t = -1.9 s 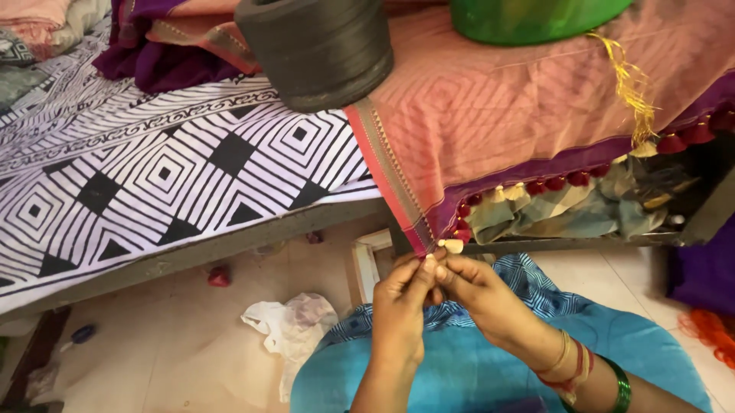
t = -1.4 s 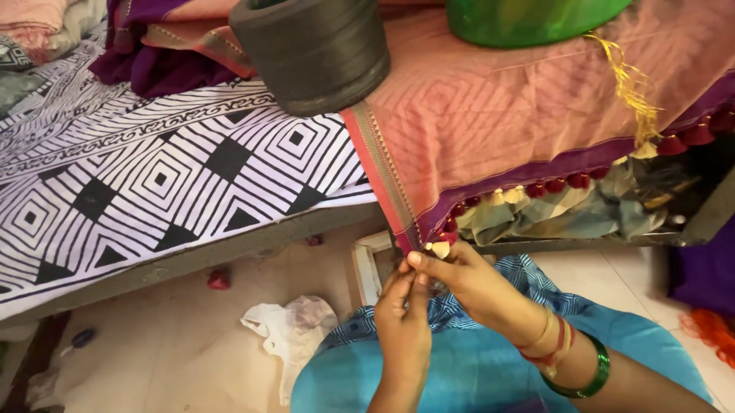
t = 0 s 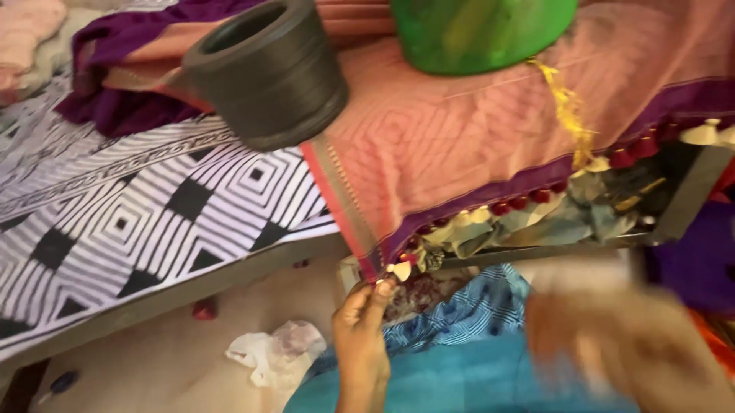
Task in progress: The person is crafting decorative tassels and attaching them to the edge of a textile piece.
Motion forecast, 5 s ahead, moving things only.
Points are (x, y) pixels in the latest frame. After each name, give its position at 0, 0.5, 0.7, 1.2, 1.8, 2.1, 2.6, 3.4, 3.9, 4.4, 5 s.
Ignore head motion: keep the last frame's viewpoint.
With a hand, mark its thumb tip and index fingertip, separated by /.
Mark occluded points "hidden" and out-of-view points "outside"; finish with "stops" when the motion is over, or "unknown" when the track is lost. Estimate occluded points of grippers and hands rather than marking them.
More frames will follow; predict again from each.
pink saree with purple tasselled border: (471, 143) (481, 136) (485, 140) (485, 135) (485, 131) (483, 132) (485, 131) (480, 127) (481, 125) (482, 127) (498, 126)
sewing needle with thin thread: hidden hidden hidden (601, 101) (602, 125) (569, 182) (421, 326) (456, 310) (421, 300) (420, 289) (410, 290)
left hand: (385, 287)/(391, 281) (399, 279)/(405, 271) (404, 279)/(411, 272) (401, 284)/(411, 277) (403, 284)/(411, 281) (406, 285)/(412, 282) (405, 285)/(417, 282) (401, 278)/(415, 276) (405, 278)/(418, 278) (404, 285)/(413, 286) (397, 285)/(403, 277)

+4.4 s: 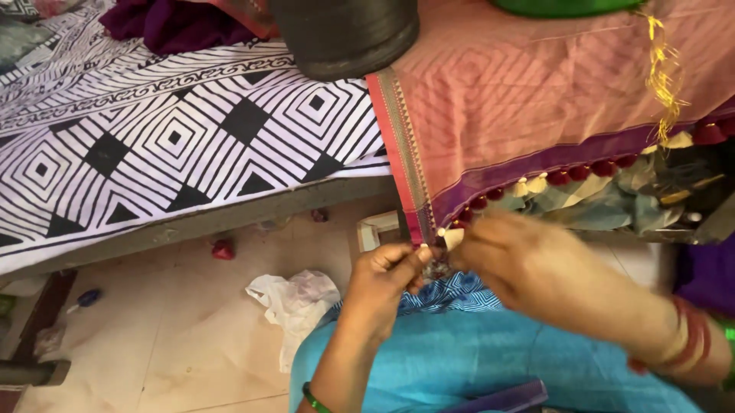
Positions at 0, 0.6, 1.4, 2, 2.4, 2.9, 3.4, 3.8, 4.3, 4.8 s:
pink saree with purple tasselled border: (537, 92) (557, 92) (542, 94) (551, 95) (545, 87) (540, 95) (547, 96) (559, 97) (546, 97) (550, 95)
sewing needle with thin thread: (448, 255) (437, 255) (422, 255) (433, 270) (426, 260) (419, 248) (422, 247) (425, 247) stops
left hand: (423, 252)/(431, 255) (415, 251)/(423, 244) (412, 256)/(415, 251) (412, 254)/(415, 251) (401, 255)/(394, 247) (411, 258)/(412, 251) (412, 262)/(410, 258) (416, 260)/(414, 247) (433, 252)/(428, 251) (435, 251)/(428, 249)
right hand: (474, 272)/(459, 261) (415, 239)/(395, 231) (437, 262)/(432, 249) (474, 296)/(447, 282) (386, 246)/(387, 224) (431, 261)/(428, 244) (451, 263)/(421, 254) (426, 248)/(404, 237) (443, 238)/(438, 242) (438, 244)/(437, 250)

